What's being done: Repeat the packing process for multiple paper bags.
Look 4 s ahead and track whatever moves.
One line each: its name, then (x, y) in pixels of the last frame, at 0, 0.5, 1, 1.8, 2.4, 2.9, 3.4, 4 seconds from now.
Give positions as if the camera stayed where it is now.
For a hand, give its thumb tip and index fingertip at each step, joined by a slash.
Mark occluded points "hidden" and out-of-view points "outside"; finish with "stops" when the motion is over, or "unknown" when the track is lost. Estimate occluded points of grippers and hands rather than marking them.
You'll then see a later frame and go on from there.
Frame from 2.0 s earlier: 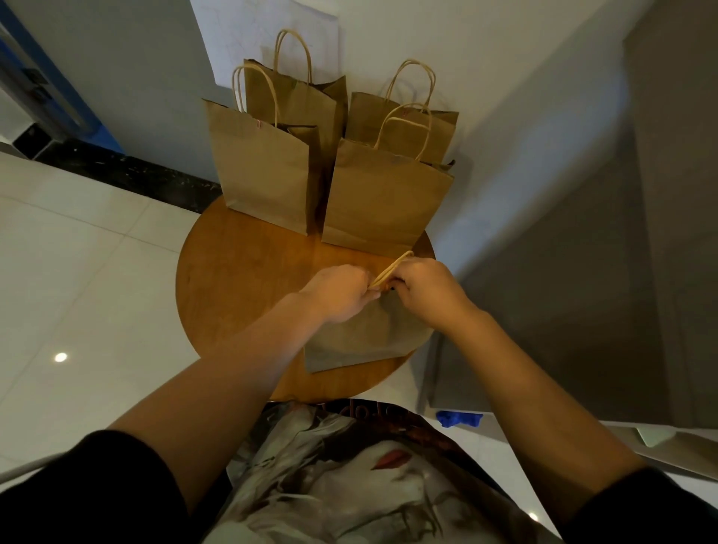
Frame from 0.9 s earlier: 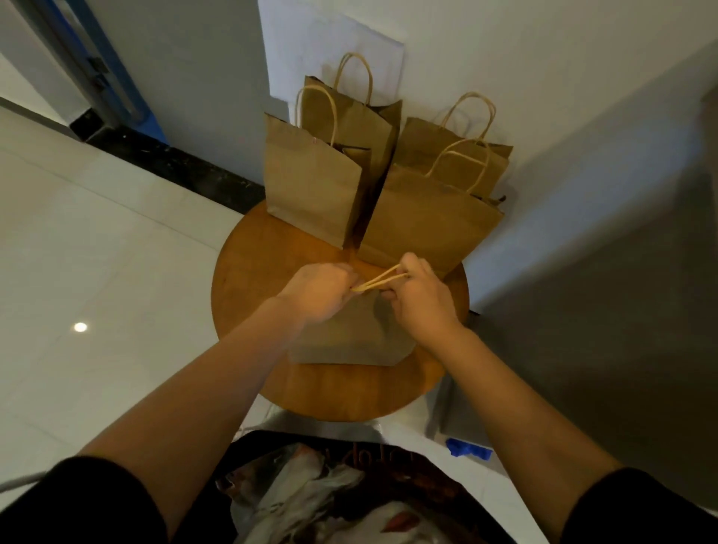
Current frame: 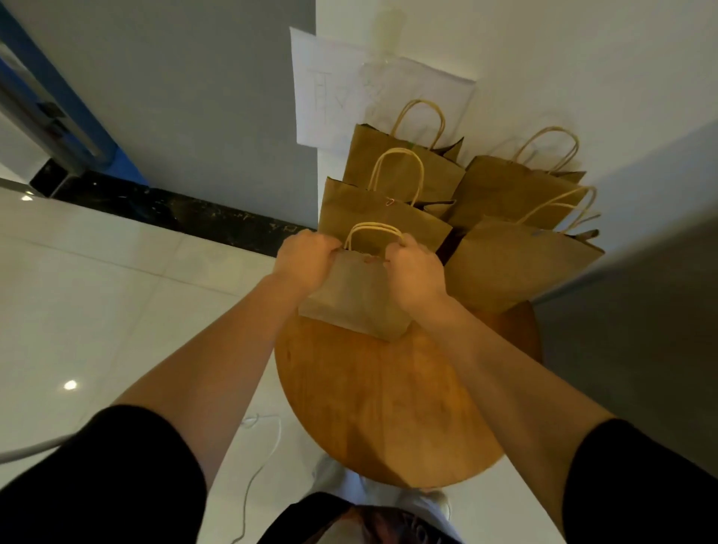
brown paper bag: (355, 292) (349, 277) stops
left hand: (337, 247)/(337, 253) (388, 325)/(381, 328) outside outside outside outside outside outside
right hand: (392, 255)/(389, 254) (466, 315)/(453, 310) outside outside outside outside outside outside

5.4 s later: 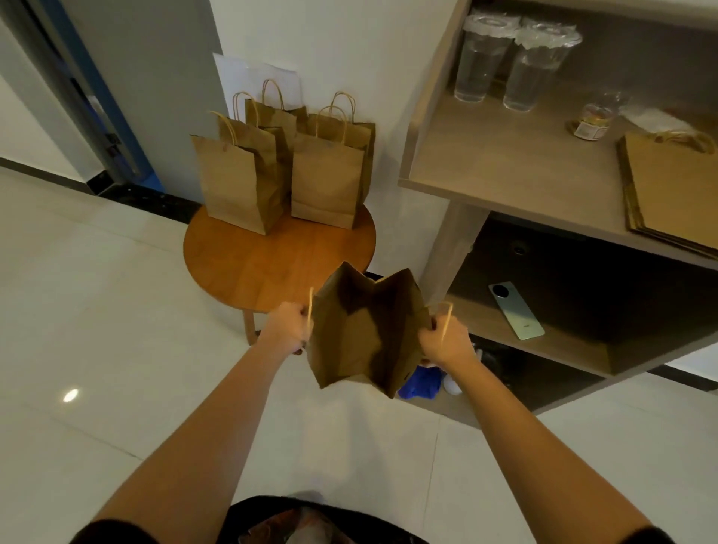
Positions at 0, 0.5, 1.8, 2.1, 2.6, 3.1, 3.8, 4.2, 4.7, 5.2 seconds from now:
brown paper bag: (367, 331) (306, 248) (293, 236) stops
clear lidded plastic cup: (536, 67) (536, 67) (536, 67) (536, 67) (536, 67) (535, 61) (528, 97) (530, 122) (434, 216) (324, 188)
left hand: (307, 316)/(308, 323) (272, 228)/(272, 234) (358, 194)/(360, 203) (458, 119)/(456, 134) (532, 68)/(534, 73) (530, 72)/(524, 74) (554, 104)/(532, 72) (559, 145)/(555, 96) (443, 246)/(448, 176) (289, 226)/(295, 215)
right hand: (421, 331)/(417, 339) (333, 247)/(330, 248) (395, 219)/(401, 229) (471, 154)/(472, 155) (554, 48)/(557, 44) (527, 51)/(552, 28) (530, 77)/(546, 53) (528, 109)/(547, 46) (402, 210)/(423, 142) (286, 180)/(317, 125)

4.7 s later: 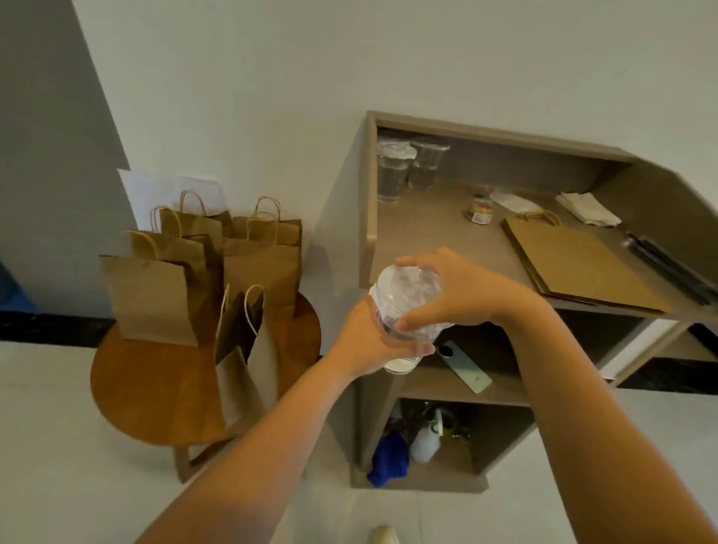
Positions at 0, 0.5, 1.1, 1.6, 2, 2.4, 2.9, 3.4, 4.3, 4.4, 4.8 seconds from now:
brown paper bag: (245, 359) (245, 359) (250, 358) (253, 347) (249, 341) (266, 342) (263, 339) stops
clear lidded plastic cup: (404, 314) (292, 303) (239, 258) (233, 249) (261, 320) (256, 334) (268, 359) (266, 354) hidden hidden hidden
left hand: (429, 346)/(415, 284) (256, 345)/(258, 332) (233, 340)/(223, 338) (239, 350)/(218, 311) (231, 348)/(215, 305) (233, 352)/(230, 299) (217, 354)/(218, 302) (236, 329)/(228, 294) (431, 305)/(427, 314) (463, 307)/(458, 317) (572, 275)/(570, 283)
right hand: (393, 324)/(388, 259) (265, 310)/(282, 250) (219, 257)/(233, 218) (208, 246)/(227, 211) (235, 317)/(249, 285) (233, 339)/(248, 309) (258, 355)/(266, 329) (243, 340)/(261, 324) (451, 311)/(452, 323) (494, 318)/(497, 327) (591, 295)/(589, 300)

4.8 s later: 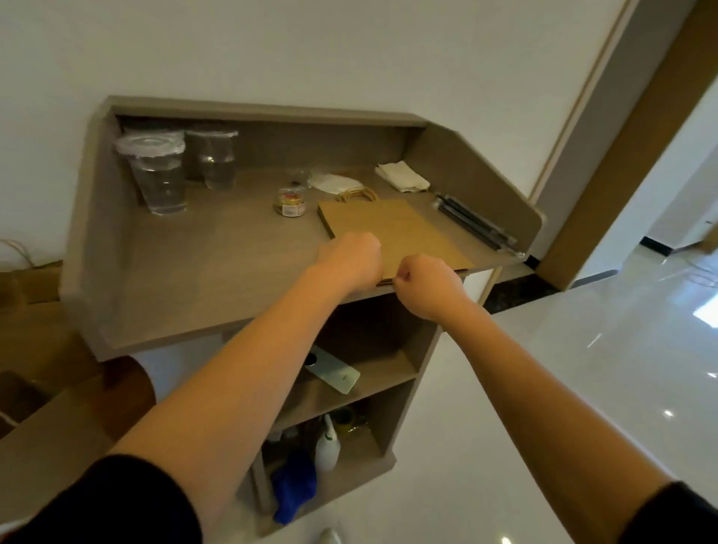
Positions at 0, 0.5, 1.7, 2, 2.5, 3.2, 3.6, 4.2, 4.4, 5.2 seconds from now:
white paper napkin: (402, 176) (402, 176) (402, 176) (402, 176) (392, 177) (406, 189) (406, 182) (420, 187) (420, 182) (404, 164)
wrapped black straw: hidden hidden hidden hidden hidden hidden hidden (432, 176) (428, 164) (416, 157)
left hand: (372, 261)/(374, 269) (403, 195)/(403, 203) (398, 186)/(400, 191) (399, 188)/(401, 191) (387, 158)/(395, 174) (410, 187)/(411, 177) (410, 183)/(414, 173) (431, 181)/(435, 173) (430, 167)/(432, 161) (417, 146)/(412, 142)
right hand: (395, 277)/(397, 282) (417, 195)/(415, 200) (408, 182)/(406, 184) (408, 186)/(406, 184) (408, 171)/(404, 173) (442, 199)/(441, 199) (432, 175)/(430, 173) (433, 134)/(434, 132) (436, 125)/(440, 121) (412, 133)/(413, 132)

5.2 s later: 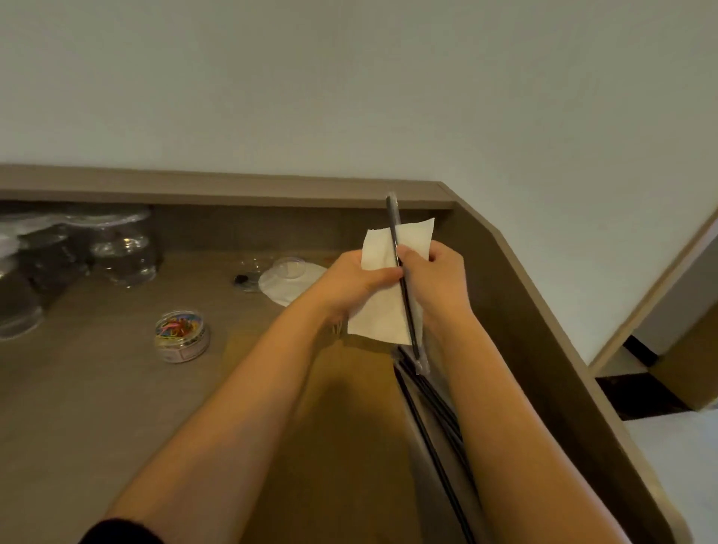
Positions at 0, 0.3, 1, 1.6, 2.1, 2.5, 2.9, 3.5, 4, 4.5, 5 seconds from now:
white paper napkin: (390, 283) (297, 325) hidden outside outside outside hidden hidden hidden hidden hidden
wrapped black straw: (404, 283) (309, 326) hidden outside outside outside hidden hidden hidden hidden hidden
left hand: (405, 264)/(400, 254) (302, 301)/(296, 274) outside outside outside outside outside outside outside (76, 348)/(104, 348) (80, 355)/(105, 355)
right hand: (402, 238)/(402, 239) (286, 275)/(300, 256) unknown

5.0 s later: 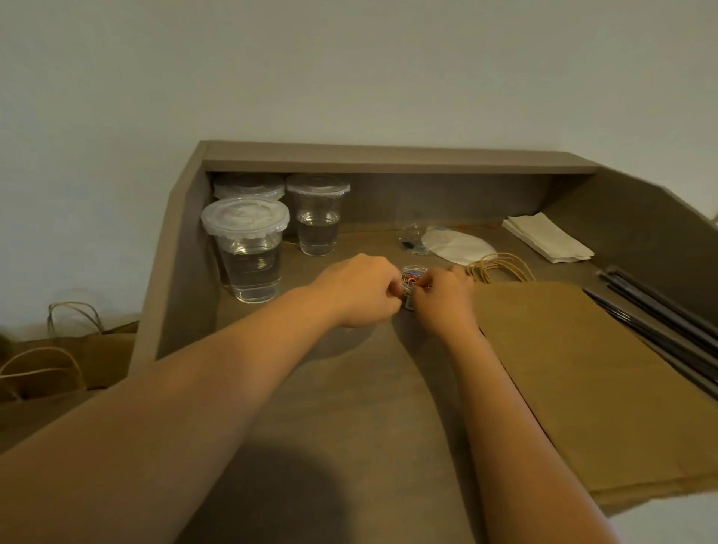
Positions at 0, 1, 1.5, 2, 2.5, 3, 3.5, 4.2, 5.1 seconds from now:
red paper clip: hidden (381, 274) (92, 365) outside outside outside outside outside outside
left hand: (394, 297)/(401, 299) (382, 264)/(381, 271) (91, 344)/(89, 377) outside outside outside outside outside outside
right hand: (417, 282)/(419, 279) (382, 275)/(376, 277) (111, 359)/(75, 377) outside outside outside outside outside outside

